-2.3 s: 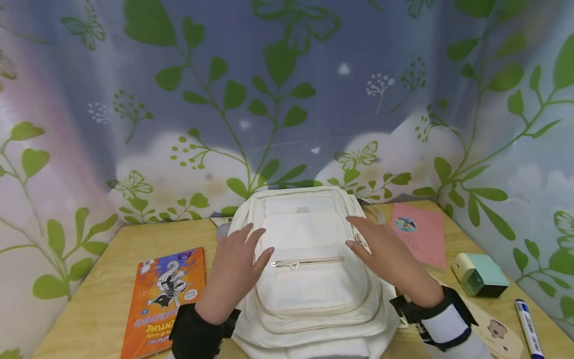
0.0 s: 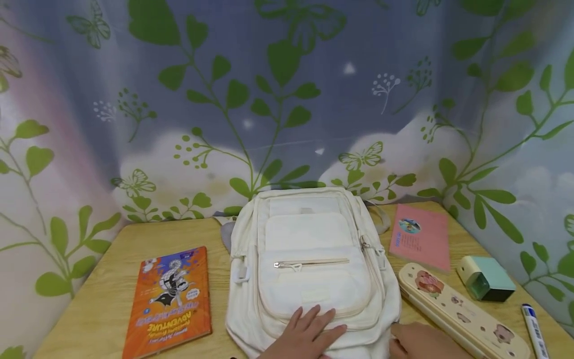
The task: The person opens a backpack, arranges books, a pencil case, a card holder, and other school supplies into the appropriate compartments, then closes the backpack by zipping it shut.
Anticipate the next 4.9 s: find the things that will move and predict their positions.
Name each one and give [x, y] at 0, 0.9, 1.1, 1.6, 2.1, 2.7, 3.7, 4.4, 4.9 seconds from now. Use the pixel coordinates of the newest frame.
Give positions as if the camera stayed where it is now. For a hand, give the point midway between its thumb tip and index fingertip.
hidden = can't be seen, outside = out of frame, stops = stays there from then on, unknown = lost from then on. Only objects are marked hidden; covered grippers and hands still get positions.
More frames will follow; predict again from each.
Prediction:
left hand: [339, 331] [397, 335] [400, 338] [393, 339] [343, 339] [256, 331] [244, 335] [217, 270] [238, 263]
right hand: [389, 338] [399, 328] [386, 321] [385, 317] [391, 309] [394, 308] [320, 317] [325, 314] [330, 304]

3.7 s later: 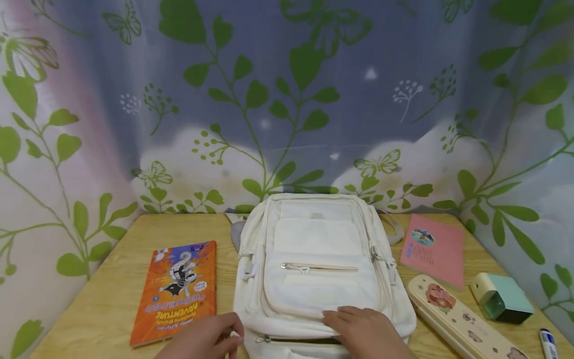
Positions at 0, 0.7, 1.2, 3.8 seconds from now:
left hand: [247, 332] [225, 266] [246, 260] [288, 300]
right hand: [325, 322] [329, 320] [335, 310] unknown

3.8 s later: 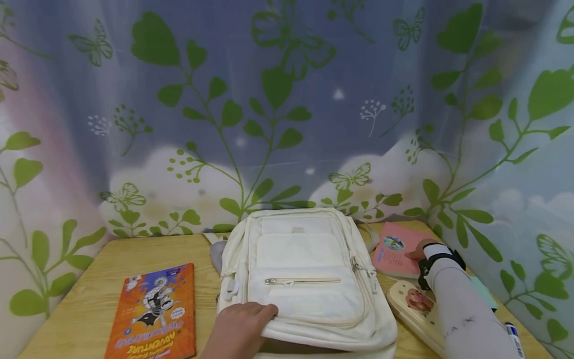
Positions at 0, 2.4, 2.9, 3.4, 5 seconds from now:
white backpack: [303, 285] [304, 287] [301, 288] [291, 279] [306, 287]
pink book: hidden hidden [416, 229] [372, 310] [275, 290]
left hand: [270, 315] [270, 316] [271, 311] [278, 264] [273, 251]

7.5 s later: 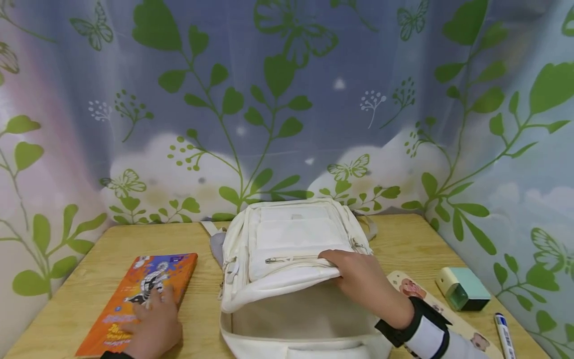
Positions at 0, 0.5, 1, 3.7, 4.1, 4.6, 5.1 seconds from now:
orange adventure book: [143, 301] [134, 278] [170, 266] [329, 287] hidden hidden hidden
left hand: [178, 295] [137, 269] [147, 257] [332, 314] [240, 298] [223, 274] [218, 289]
right hand: [322, 264] [321, 262] [322, 253] [318, 249] [320, 303] [283, 280] [258, 270]

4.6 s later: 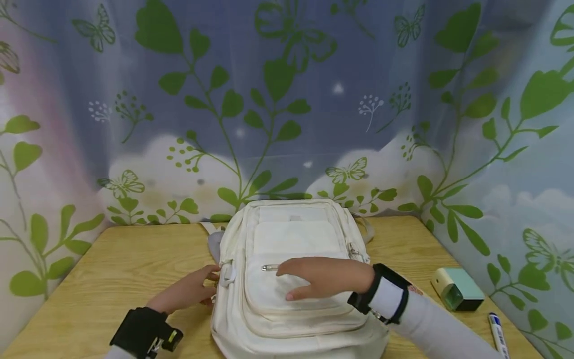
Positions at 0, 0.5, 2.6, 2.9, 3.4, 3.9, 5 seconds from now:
left hand: [222, 275] [216, 290] [235, 355] [247, 327] [261, 331] [261, 326] [303, 340]
right hand: [282, 280] [257, 271] outside outside [262, 350] [301, 347] [389, 342]

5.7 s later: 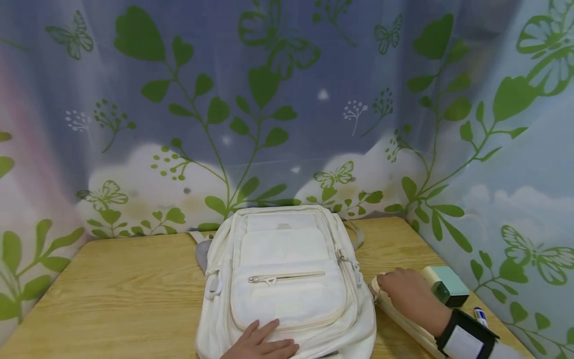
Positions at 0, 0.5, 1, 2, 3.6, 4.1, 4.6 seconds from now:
left hand: [293, 353] [292, 358] [301, 314] [319, 252] [304, 263] [301, 357] [297, 355]
right hand: [383, 285] [364, 258] [352, 257] [349, 263] [313, 357] unknown

